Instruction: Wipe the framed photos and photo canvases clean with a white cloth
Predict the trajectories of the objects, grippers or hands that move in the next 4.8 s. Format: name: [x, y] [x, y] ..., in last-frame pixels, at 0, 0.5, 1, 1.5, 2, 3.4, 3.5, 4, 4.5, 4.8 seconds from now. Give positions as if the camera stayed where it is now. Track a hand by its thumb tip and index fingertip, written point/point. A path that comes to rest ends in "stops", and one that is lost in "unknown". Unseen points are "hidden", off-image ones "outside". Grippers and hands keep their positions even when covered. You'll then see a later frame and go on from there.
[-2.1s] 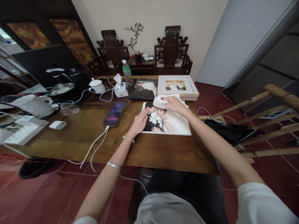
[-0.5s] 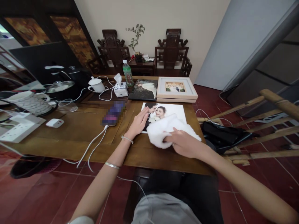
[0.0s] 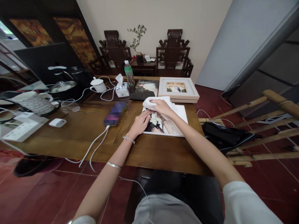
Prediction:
white cloth: [160, 104] [179, 106] [184, 125] [179, 113] [180, 118] [170, 105] [171, 107] [172, 134] [167, 104] [170, 124]
right hand: [155, 108]/[148, 107] [179, 112]/[169, 109] [189, 141]/[174, 139] [180, 126]/[168, 123] [182, 128]/[170, 124] [166, 113]/[159, 110] [167, 117]/[159, 114] [171, 146]/[158, 143] [161, 108]/[156, 108] [168, 137]/[157, 134]

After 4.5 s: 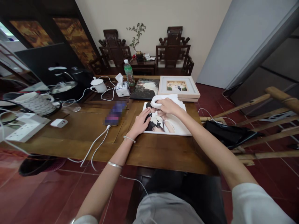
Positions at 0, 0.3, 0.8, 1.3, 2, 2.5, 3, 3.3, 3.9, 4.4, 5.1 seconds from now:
white cloth: [167, 103] [171, 123] [170, 114] [159, 125] [164, 104] [177, 104] [187, 134] [182, 112] [184, 125] [172, 112] [171, 131]
left hand: [150, 117]/[153, 110] [149, 116]/[152, 110] [150, 116]/[153, 109] [142, 110]/[146, 103] [152, 117]/[154, 111] [152, 117]/[154, 111] [151, 117]/[154, 112] stops
right hand: [162, 108]/[156, 107] [169, 136]/[157, 133] [166, 121]/[157, 118] [161, 138]/[151, 141] [158, 110]/[151, 108] [174, 110]/[165, 107] [192, 152]/[178, 150] [184, 120]/[173, 116] [186, 139]/[174, 135] [170, 119]/[161, 117] [169, 144]/[159, 140]

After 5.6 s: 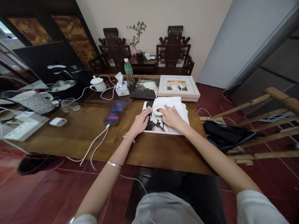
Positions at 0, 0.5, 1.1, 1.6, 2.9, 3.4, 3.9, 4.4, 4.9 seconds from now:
white cloth: [170, 109] [161, 128] [167, 104] [172, 104] [183, 112] [183, 126] [174, 105] [174, 136] [169, 104]
left hand: [150, 115]/[153, 109] [146, 112]/[149, 105] [151, 117]/[154, 111] stops
right hand: [164, 116]/[157, 112] [164, 141]/[155, 144] [162, 110]/[154, 109] [170, 109]/[162, 108] [184, 119]/[173, 116] [185, 138]/[172, 135] [171, 113]/[162, 110] [173, 153]/[160, 150] [164, 111]/[156, 109]

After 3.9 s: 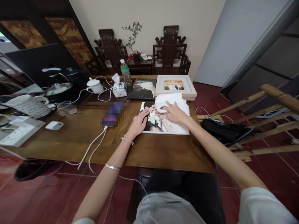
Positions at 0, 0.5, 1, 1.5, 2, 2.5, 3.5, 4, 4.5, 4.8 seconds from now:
white cloth: [172, 105] [173, 136] [167, 104] [171, 127] [175, 115] [156, 118] [154, 103] [179, 105] [185, 132] [180, 111]
left hand: [147, 117]/[151, 112] [147, 117]/[151, 112] [147, 117]/[152, 112] [148, 117]/[152, 112] [148, 117]/[152, 111] [139, 109]/[143, 103] [149, 118]/[154, 115] [149, 118]/[154, 114] [149, 117]/[152, 111] [149, 117]/[151, 111]
right hand: [169, 112]/[160, 110] [172, 152]/[159, 150] [162, 111]/[154, 109] [167, 142]/[157, 140] [174, 124]/[163, 120] [154, 134]/[146, 135] [151, 108]/[143, 107] [178, 110]/[170, 107] [189, 149]/[177, 147] [181, 118]/[172, 115]

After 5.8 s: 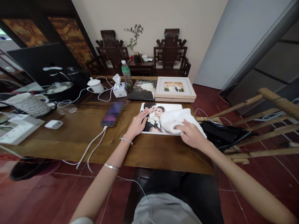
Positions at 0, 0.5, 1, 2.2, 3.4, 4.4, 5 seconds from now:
white cloth: [181, 122] [179, 109] [178, 130] [169, 124] [175, 116] [178, 119] [154, 103]
right hand: [183, 132]/[172, 129] [179, 118]/[170, 115] [178, 144]/[167, 141] [167, 135]/[157, 132] [173, 125]/[164, 122] [179, 128]/[170, 126] [152, 108]/[145, 108]

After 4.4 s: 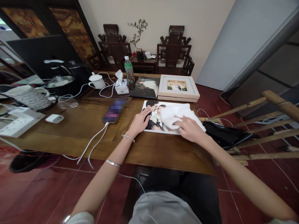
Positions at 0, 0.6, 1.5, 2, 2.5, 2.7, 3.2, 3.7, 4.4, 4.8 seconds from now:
white cloth: [181, 118] [156, 101] [186, 127] [181, 103] [186, 134] [183, 126] [179, 106] [182, 134] [175, 107] [174, 134]
right hand: [181, 128]/[171, 125] [154, 106]/[147, 106] [189, 140]/[178, 138] [181, 109]/[173, 106] [188, 151]/[176, 148] [184, 137]/[173, 135] [178, 114]/[170, 111] [183, 151]/[173, 148] [170, 117]/[163, 114] [171, 150]/[162, 146]

